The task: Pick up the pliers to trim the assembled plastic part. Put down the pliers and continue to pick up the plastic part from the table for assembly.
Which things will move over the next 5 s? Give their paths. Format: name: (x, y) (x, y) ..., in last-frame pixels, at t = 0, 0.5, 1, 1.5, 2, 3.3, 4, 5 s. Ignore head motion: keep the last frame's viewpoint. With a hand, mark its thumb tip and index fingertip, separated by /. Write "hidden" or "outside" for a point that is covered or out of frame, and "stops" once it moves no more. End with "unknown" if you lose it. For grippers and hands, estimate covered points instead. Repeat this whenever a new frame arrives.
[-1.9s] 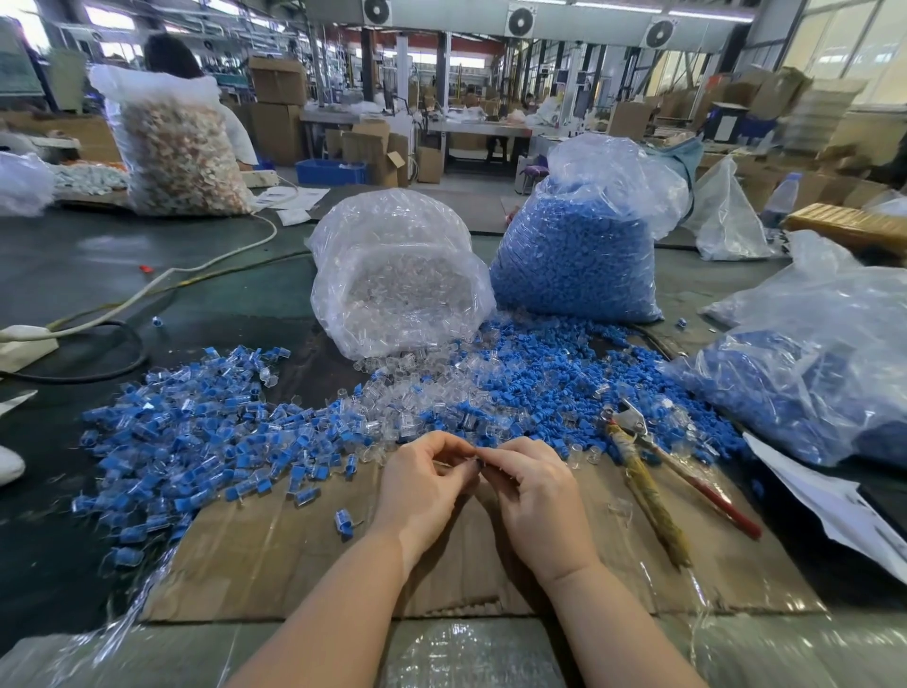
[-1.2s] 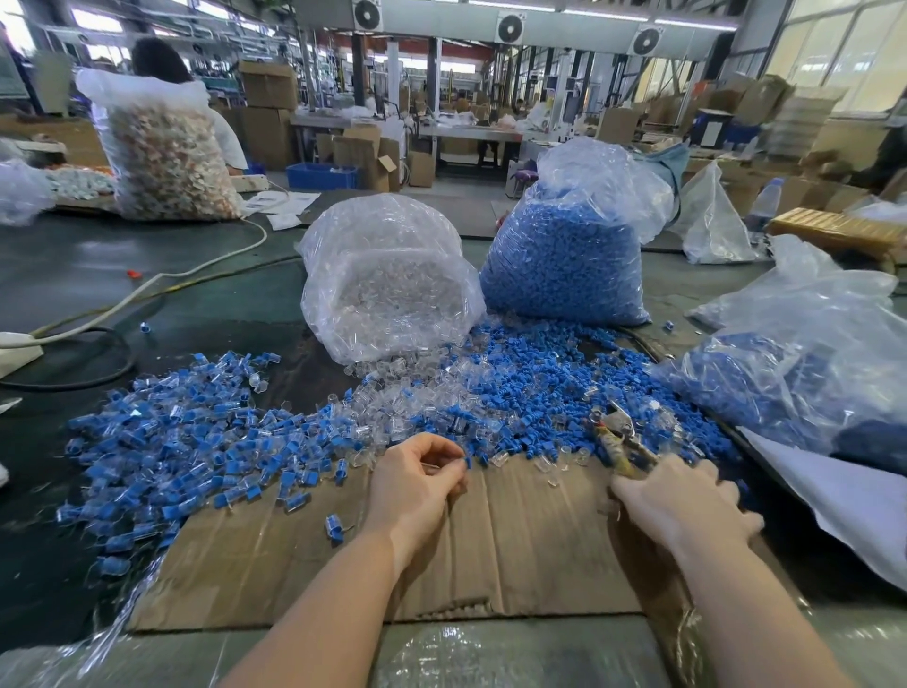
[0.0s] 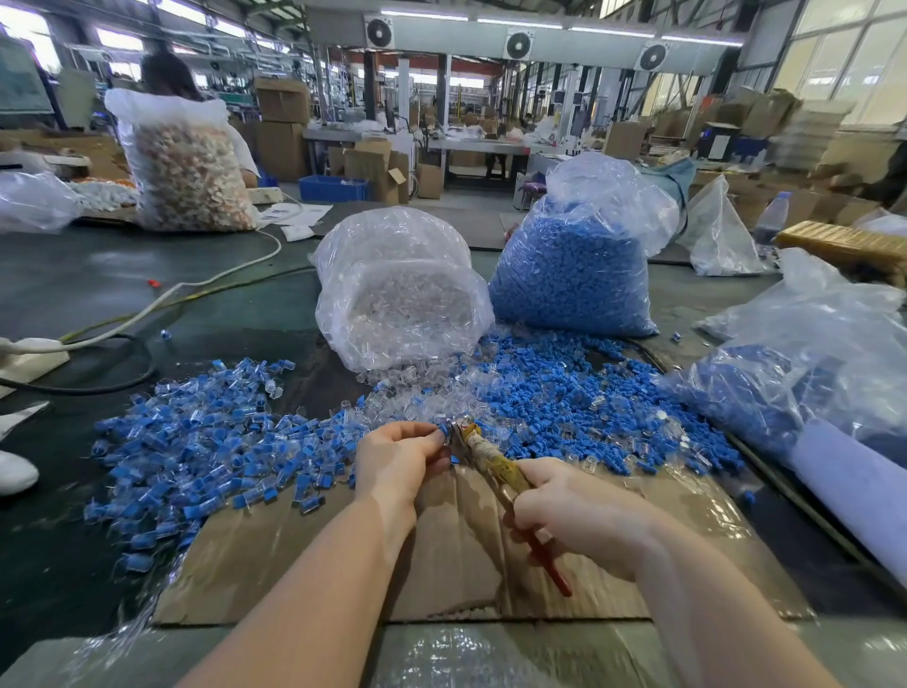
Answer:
pliers with one yellow-wrapped and one red handle: (510, 484) (517, 482) (521, 482) (647, 461) (648, 471) stops
left hand: (440, 438)/(441, 431) (440, 437)/(443, 430) (441, 437)/(442, 429) (350, 423)/(361, 403) (477, 453)/(482, 440) (501, 477)/(504, 462) (471, 455)/(478, 426) (466, 466)/(470, 460)
right hand: (518, 518)/(506, 506) (518, 512)/(499, 506) (490, 511)/(489, 505) (613, 464)/(647, 447) (582, 448)/(595, 419) (555, 446)/(539, 442) (501, 457)/(496, 450) (481, 473)/(491, 483)

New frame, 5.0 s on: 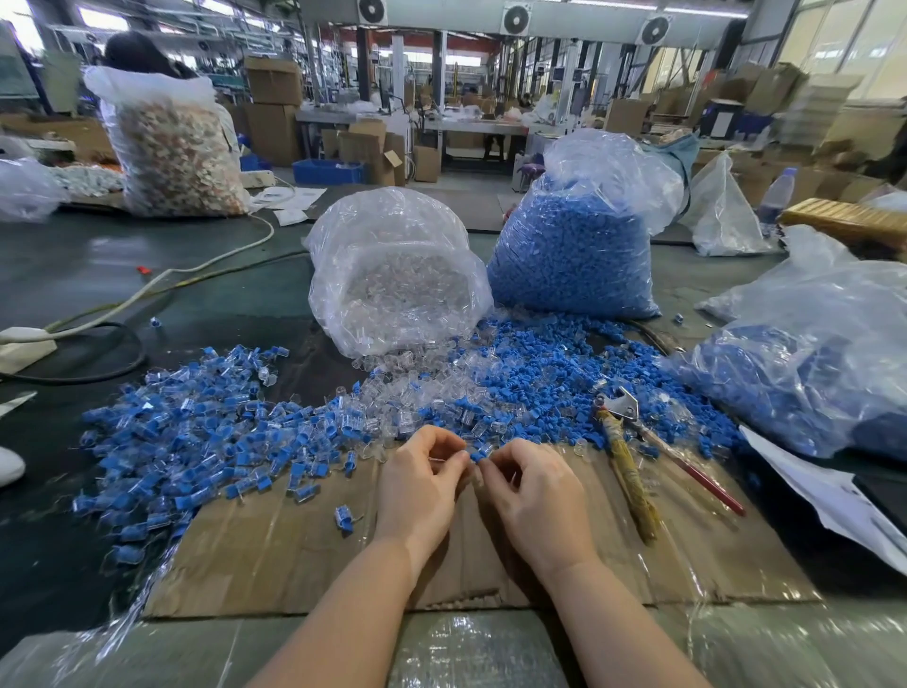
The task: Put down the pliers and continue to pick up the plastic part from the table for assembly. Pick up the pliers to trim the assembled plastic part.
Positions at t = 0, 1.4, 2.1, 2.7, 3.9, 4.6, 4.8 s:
pliers with one yellow-wrapped and one red handle: (648, 457) (648, 457) (644, 446) (569, 428) (517, 466) stops
small blue and clear plastic parts: (475, 457) (477, 457) (470, 454) (458, 432) (448, 413) (452, 417) (451, 421)
left hand: (465, 453)/(469, 447) (475, 456)/(483, 446) (470, 458)/(478, 448) (457, 438)/(461, 430) (438, 418)/(440, 411) (443, 422)/(444, 415) (444, 424)/(445, 417)
right hand: (480, 460)/(490, 470) (472, 467)/(472, 450) (614, 443)/(681, 430) (557, 430)/(565, 456) (527, 506)/(503, 492) (524, 493)/(509, 494) (523, 487)/(512, 492)

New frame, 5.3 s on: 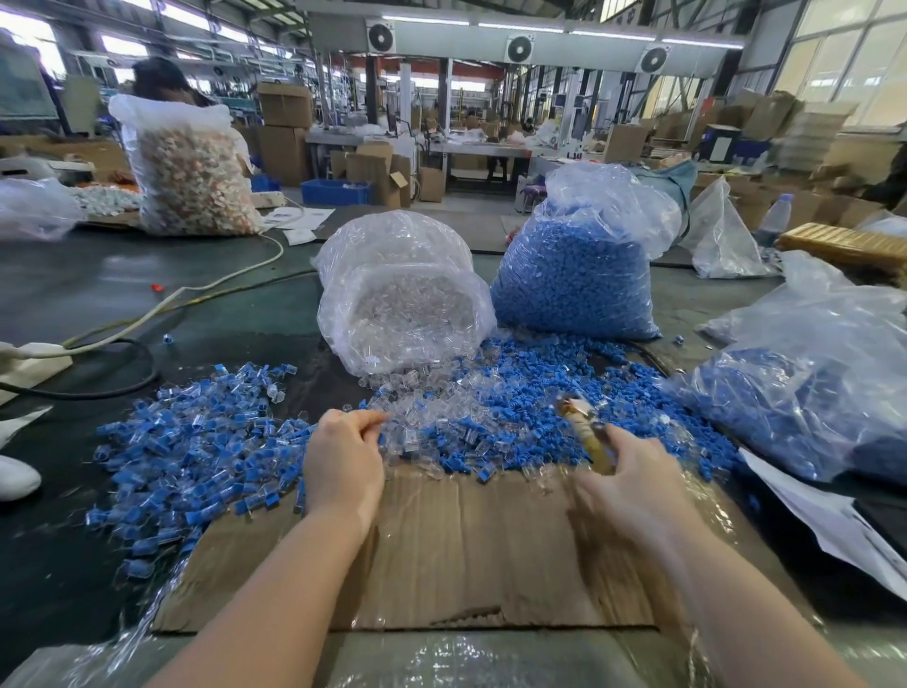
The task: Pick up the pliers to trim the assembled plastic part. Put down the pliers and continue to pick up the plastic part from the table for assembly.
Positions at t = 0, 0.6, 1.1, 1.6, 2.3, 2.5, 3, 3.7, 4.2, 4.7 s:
pliers with one yellow-wrapped and one red handle: (601, 454) (637, 459) (650, 464) stops
left hand: (369, 417)/(380, 407) (456, 451)/(460, 431) (452, 461)/(449, 424) (457, 466)/(456, 443) (475, 466)/(466, 473) (475, 476)/(473, 474) (464, 476)/(473, 466) (469, 480)/(475, 477) stops
right hand: (570, 468)/(587, 460) (602, 461)/(641, 424) (568, 441)/(546, 418) (563, 433)/(554, 426) (497, 466)/(489, 461) (496, 474)/(491, 472) (495, 472)/(491, 472) (479, 483)/(492, 494) (463, 489)/(471, 469) (491, 478)/(495, 456)

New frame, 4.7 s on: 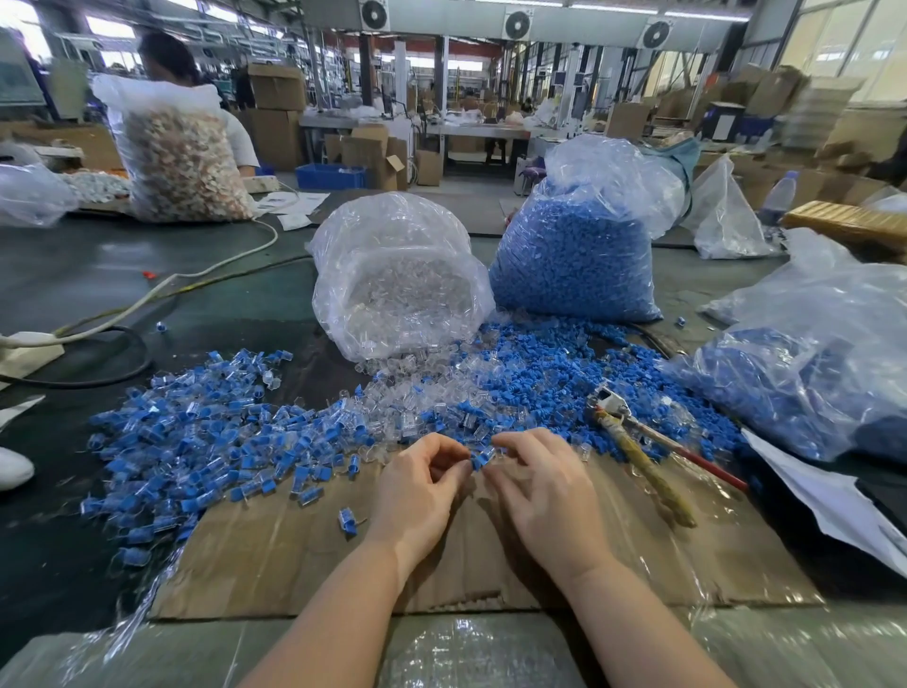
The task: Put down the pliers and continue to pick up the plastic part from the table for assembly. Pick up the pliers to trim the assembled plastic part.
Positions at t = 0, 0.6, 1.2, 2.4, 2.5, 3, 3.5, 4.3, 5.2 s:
pliers with one yellow-wrapped and one red handle: (651, 447) (643, 447) (514, 471) (509, 486) (508, 485) (520, 484) (626, 445) (643, 456) (643, 456)
small blue and clear plastic parts: (468, 461) (468, 460) (450, 436) (446, 441) (445, 440) (445, 434) hidden hidden hidden
left hand: (468, 461)/(474, 458) (468, 462)/(474, 457) (448, 439)/(452, 438) (437, 443)/(444, 435) (436, 441)/(442, 434) (436, 437)/(442, 429) (339, 407)/(344, 396) (463, 453)/(466, 441) (460, 457)/(462, 456)
right hand: (489, 462)/(493, 440) (622, 454)/(664, 448) (498, 472)/(517, 497) (519, 515)/(495, 514) (513, 517)/(487, 512) (527, 548)/(489, 480) (597, 457)/(630, 410) (571, 432)/(569, 422) (528, 418)/(521, 415)

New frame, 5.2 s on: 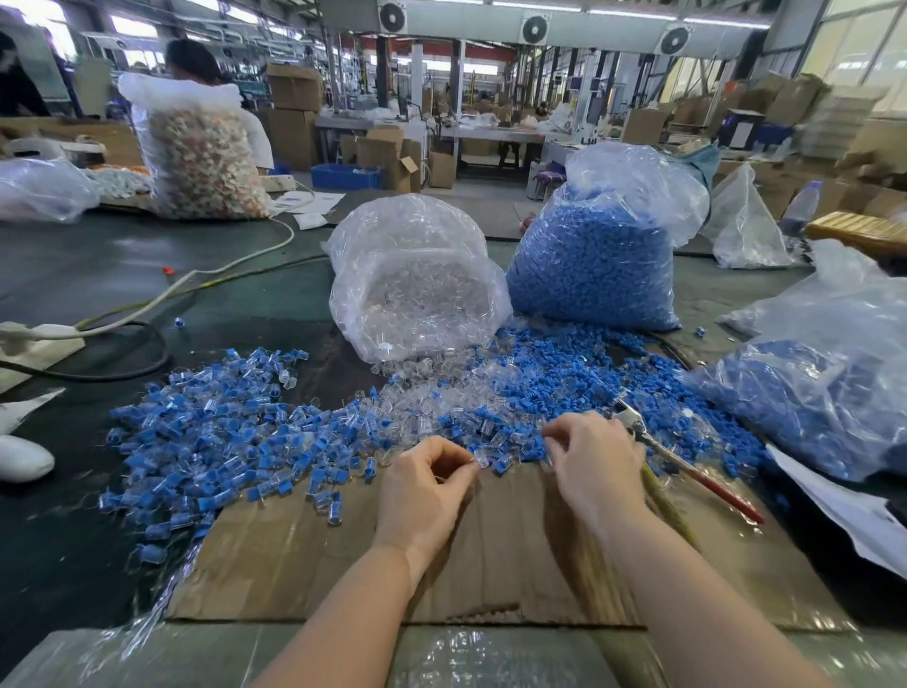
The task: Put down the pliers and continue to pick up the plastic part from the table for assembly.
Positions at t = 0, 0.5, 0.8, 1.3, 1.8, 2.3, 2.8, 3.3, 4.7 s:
pliers with one yellow-wrapped and one red handle: (669, 471) (669, 471) (669, 471) (669, 471) (669, 471) (669, 471) (669, 471) (669, 471) (617, 449)
small blue and clear plastic parts: hidden hidden hidden hidden (490, 470) (490, 476) (491, 477) (492, 480) (476, 449)
left hand: (478, 464)/(480, 463) (490, 476)/(486, 477) (487, 476)/(490, 456) (475, 467)/(496, 451) (480, 469)/(490, 460) (486, 473)/(491, 467) (489, 481)/(494, 477) (486, 474)/(495, 471) (479, 448)/(479, 445)
right hand: (547, 426)/(540, 423) (583, 441)/(557, 432) (573, 429)/(570, 429) (508, 459)/(507, 458) (499, 480)/(503, 477) (496, 474)/(508, 486) (491, 475)/(505, 490) (482, 491)/(483, 470) (593, 440)/(616, 463)

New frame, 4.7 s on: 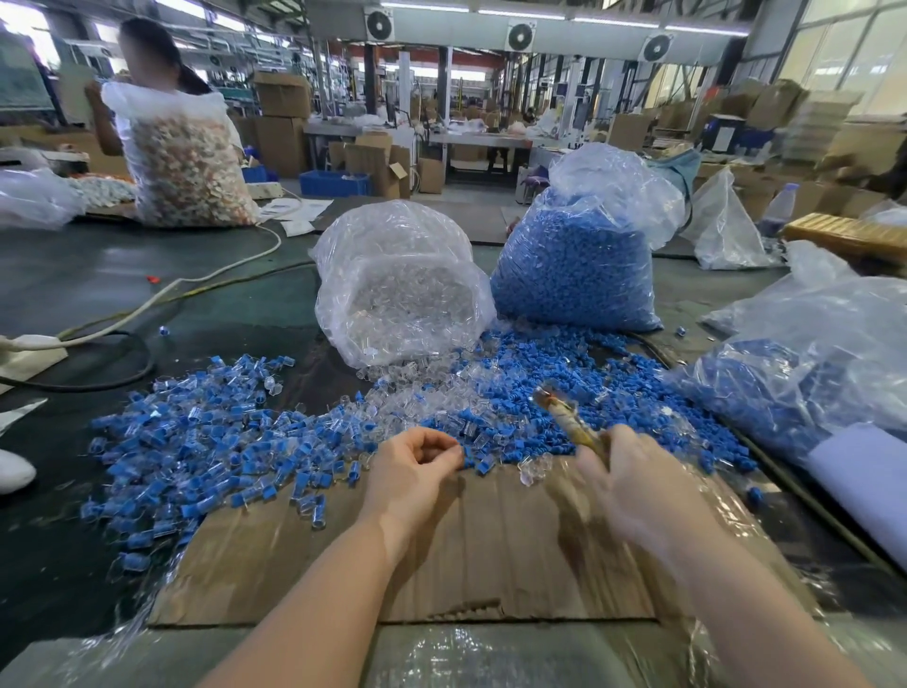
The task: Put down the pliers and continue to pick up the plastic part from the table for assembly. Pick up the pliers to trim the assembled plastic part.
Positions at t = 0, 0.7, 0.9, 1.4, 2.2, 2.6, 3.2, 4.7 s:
pliers with one yellow-wrapped and one red handle: (595, 447) (529, 482) (528, 482) (531, 483) (620, 479) (627, 493) stops
small blue and clear plastic parts: (459, 450) (460, 428) (459, 427) (459, 430) hidden hidden hidden hidden
left hand: (462, 449)/(462, 446) (460, 426)/(460, 427) (459, 425)/(459, 426) (455, 424)/(457, 424) (427, 438)/(431, 418) (466, 455)/(472, 428) (464, 460)/(470, 449) (452, 453)/(456, 440)
right hand: (573, 439)/(595, 461) (530, 514)/(525, 504) (532, 517)/(521, 506) (522, 512)/(507, 499) (591, 476)/(618, 439) (685, 457)/(654, 438) (668, 463)/(643, 449) (507, 450)/(499, 448)

